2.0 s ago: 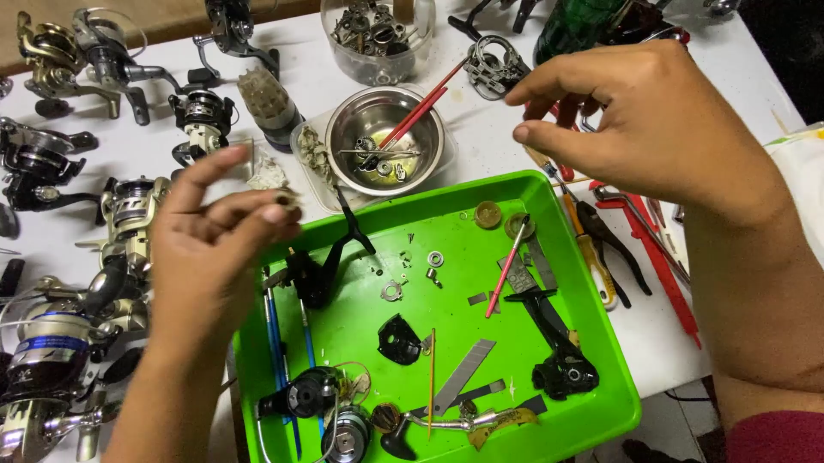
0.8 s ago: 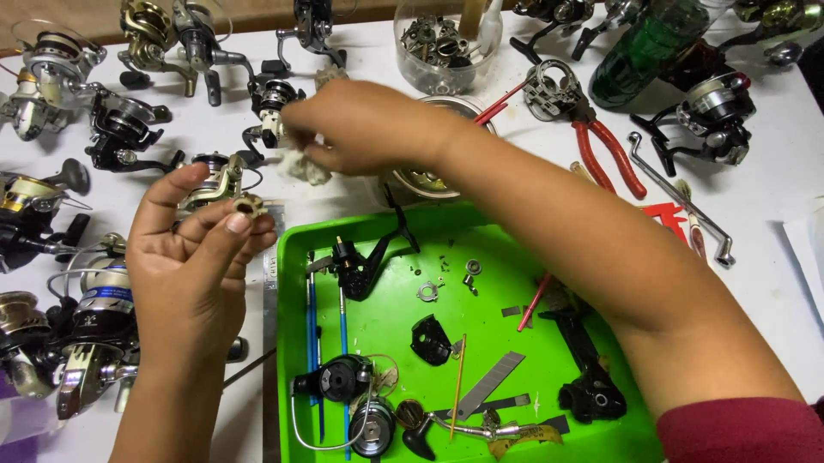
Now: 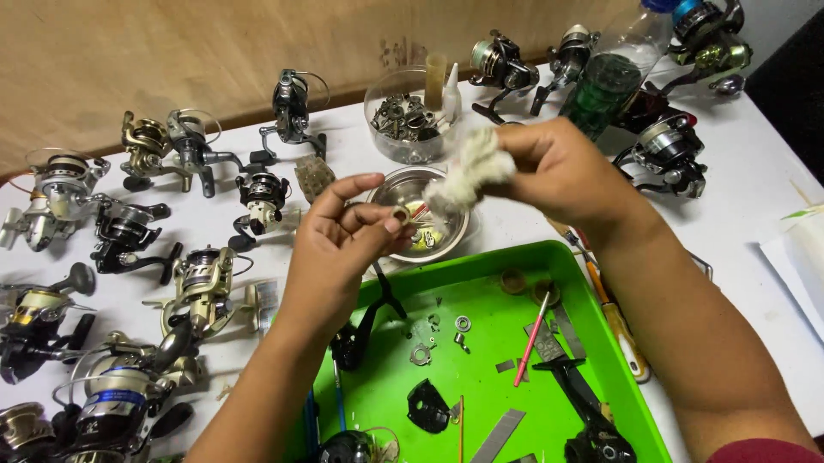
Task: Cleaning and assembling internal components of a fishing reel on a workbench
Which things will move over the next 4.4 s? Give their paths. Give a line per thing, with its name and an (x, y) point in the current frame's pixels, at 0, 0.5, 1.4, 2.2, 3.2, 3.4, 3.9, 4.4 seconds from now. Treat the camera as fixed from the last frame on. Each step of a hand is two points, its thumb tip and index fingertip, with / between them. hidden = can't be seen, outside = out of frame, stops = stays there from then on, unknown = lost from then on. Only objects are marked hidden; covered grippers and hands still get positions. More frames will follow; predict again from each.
small metal ring bearing: (400, 215) (404, 228) (414, 235) hidden hidden hidden (431, 264) (431, 245)
crumpled white tissue: (471, 167) (519, 179) (518, 180) (427, 241) (436, 254) (431, 258) (448, 266) (464, 261)
left hand: (394, 225)/(380, 184) (400, 238)/(385, 199) (412, 245)/(399, 209) (424, 259)/(406, 206) (420, 252)/(401, 205) (426, 259)/(407, 209) (432, 265)/(419, 222) (424, 257)/(408, 220)
right hand: (476, 184)/(454, 171) (534, 175)/(515, 172) (531, 172)/(521, 159) (449, 268)/(432, 233) (446, 252)/(434, 229) (438, 258)/(431, 239) (440, 249)/(442, 244) (452, 237)/(449, 223)

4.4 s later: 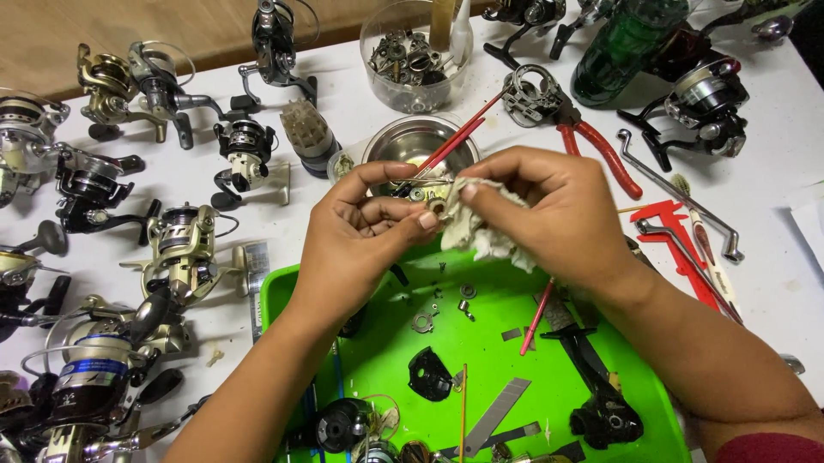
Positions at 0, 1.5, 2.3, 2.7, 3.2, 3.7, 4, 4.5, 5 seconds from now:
small metal ring bearing: (438, 207) hidden (434, 243) (429, 215) (431, 212) stops
crumpled white tissue: (479, 226) (446, 231) (442, 240) (470, 217) (464, 242) (449, 239) stops
left hand: (431, 221)/(412, 178) (429, 230)/(418, 172) (430, 239)/(420, 173) (418, 217)/(417, 165) (420, 215)/(428, 196) stops
right hand: (463, 198)/(460, 182) (452, 239)/(446, 218) (454, 248)/(428, 221) (463, 198)/(453, 180) (448, 215)/(441, 201) (443, 215)/(438, 200) (442, 217)/(437, 192) (444, 225)/(448, 213) (441, 226)/(452, 220)

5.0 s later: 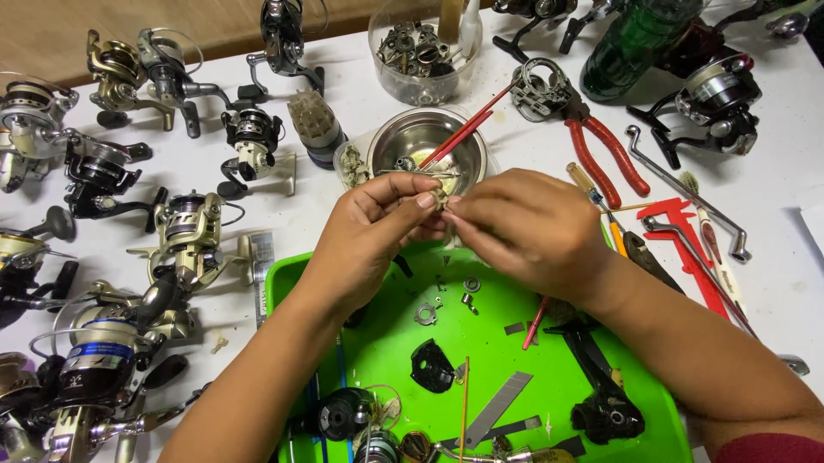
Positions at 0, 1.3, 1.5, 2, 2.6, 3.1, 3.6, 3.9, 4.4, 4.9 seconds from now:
crumpled white tissue: (451, 231) (449, 228) (449, 219) (462, 241) (459, 216) (457, 217) (471, 238) (472, 210) (459, 216) (464, 216)
left hand: (430, 202)/(439, 191) (435, 207)/(441, 195) (435, 207)/(441, 194) (430, 202)/(436, 186) (439, 207)/(444, 193) (442, 211)/(446, 201) (447, 214)/(449, 201) (442, 209)/(446, 194) (441, 210)/(442, 196) (433, 203)/(445, 183)
right hand: (448, 217)/(459, 212) (446, 211)/(454, 205) (451, 215)/(459, 211) (459, 201)/(458, 196) (464, 198)/(456, 193) (450, 218)/(467, 200) (460, 210)/(474, 193) (469, 183)/(478, 163) (454, 214)/(457, 183) (459, 203)/(455, 177)

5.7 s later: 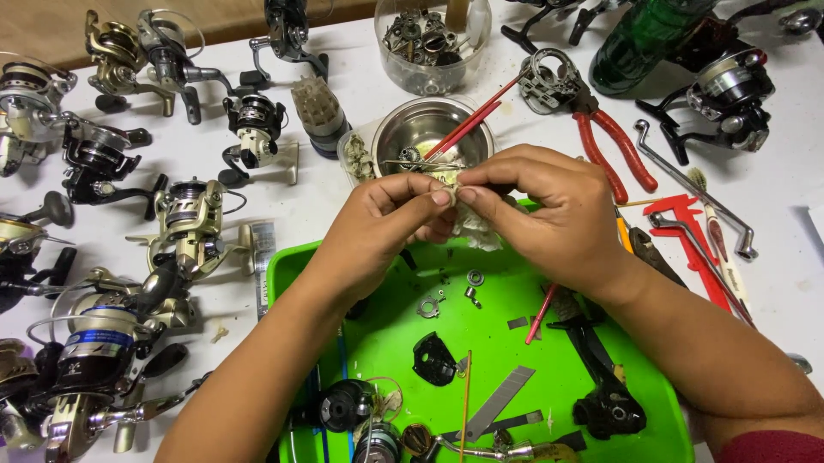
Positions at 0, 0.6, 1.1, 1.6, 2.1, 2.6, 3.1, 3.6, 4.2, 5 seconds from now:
crumpled white tissue: (474, 223) (459, 212) (458, 202) (455, 206) (470, 218) (478, 212) (471, 199) (472, 209) (469, 212) (463, 219)
left hand: (447, 196)/(452, 209) (442, 195)/(455, 204) (443, 196)/(453, 205) (438, 195)/(450, 200) (446, 194)/(452, 179) (445, 201)/(449, 171) (440, 200)/(443, 171) (450, 205)/(452, 177) (448, 208)/(448, 183) (444, 200)/(442, 179)
right hand: (462, 189)/(462, 181) (458, 209)/(459, 196) (467, 210)/(462, 202) (460, 223)/(456, 214) (468, 197)/(462, 173) (463, 195)/(463, 180) (477, 189)/(472, 169) (470, 188)/(467, 171) (471, 193)/(467, 185) (464, 210)/(469, 197)

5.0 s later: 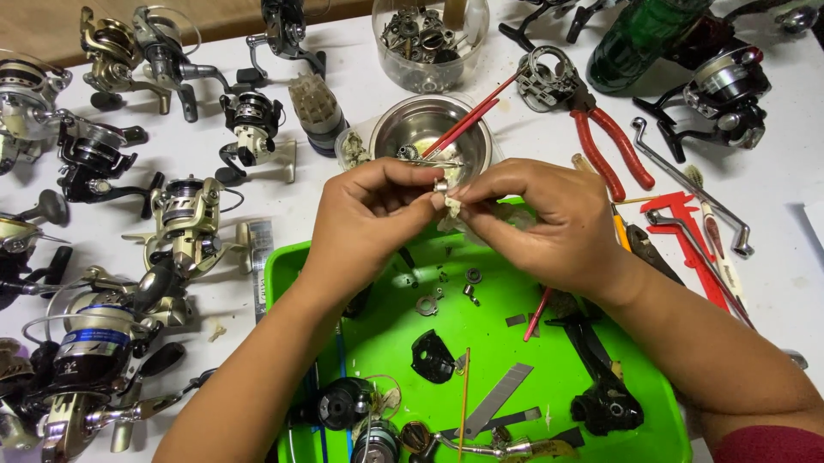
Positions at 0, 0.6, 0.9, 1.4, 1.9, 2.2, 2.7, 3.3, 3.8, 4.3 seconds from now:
crumpled white tissue: (461, 216) (458, 191) (454, 186) (470, 212) (465, 199) (464, 210) (462, 207) (461, 215) (456, 215) (454, 216)
right hand: (461, 207)/(467, 194) (465, 195)/(471, 175) (467, 193)/(466, 183) (470, 192)/(469, 156) (468, 189)/(458, 161) (464, 188)/(463, 177) (462, 195)/(459, 175) (466, 192)/(467, 189) (467, 186)/(471, 181) (469, 188)/(470, 182)

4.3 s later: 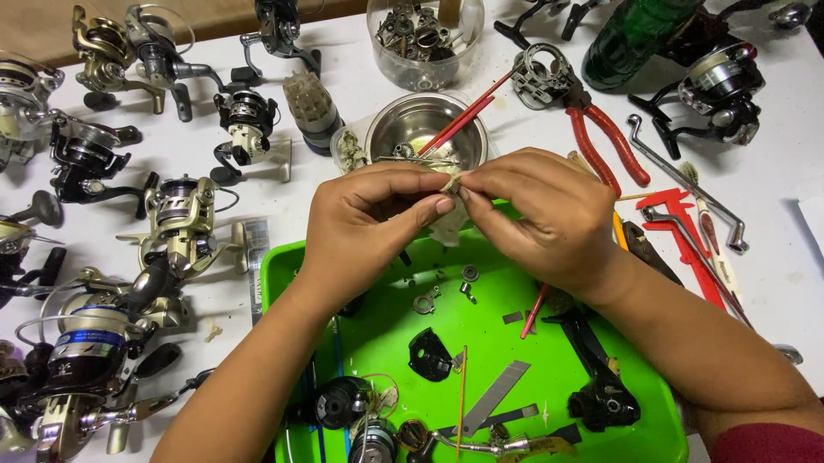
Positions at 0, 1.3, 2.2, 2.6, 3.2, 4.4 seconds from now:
small metal ring bearing: (449, 190) (450, 193) (438, 175) (441, 174) (425, 161) (470, 165)
crumpled white tissue: (449, 213) (456, 202) (466, 203) (472, 211) (468, 219) (459, 216)
left hand: (446, 203)/(446, 182) (448, 205)/(443, 196) (431, 188)/(434, 175) (435, 190)/(436, 177) (424, 180)/(416, 160) (439, 194)/(449, 194)
right hand: (465, 185)/(465, 179) (465, 197)/(466, 186) (471, 182)/(472, 162) (468, 184)/(469, 166) (468, 185)/(471, 162) (478, 178)/(467, 150)

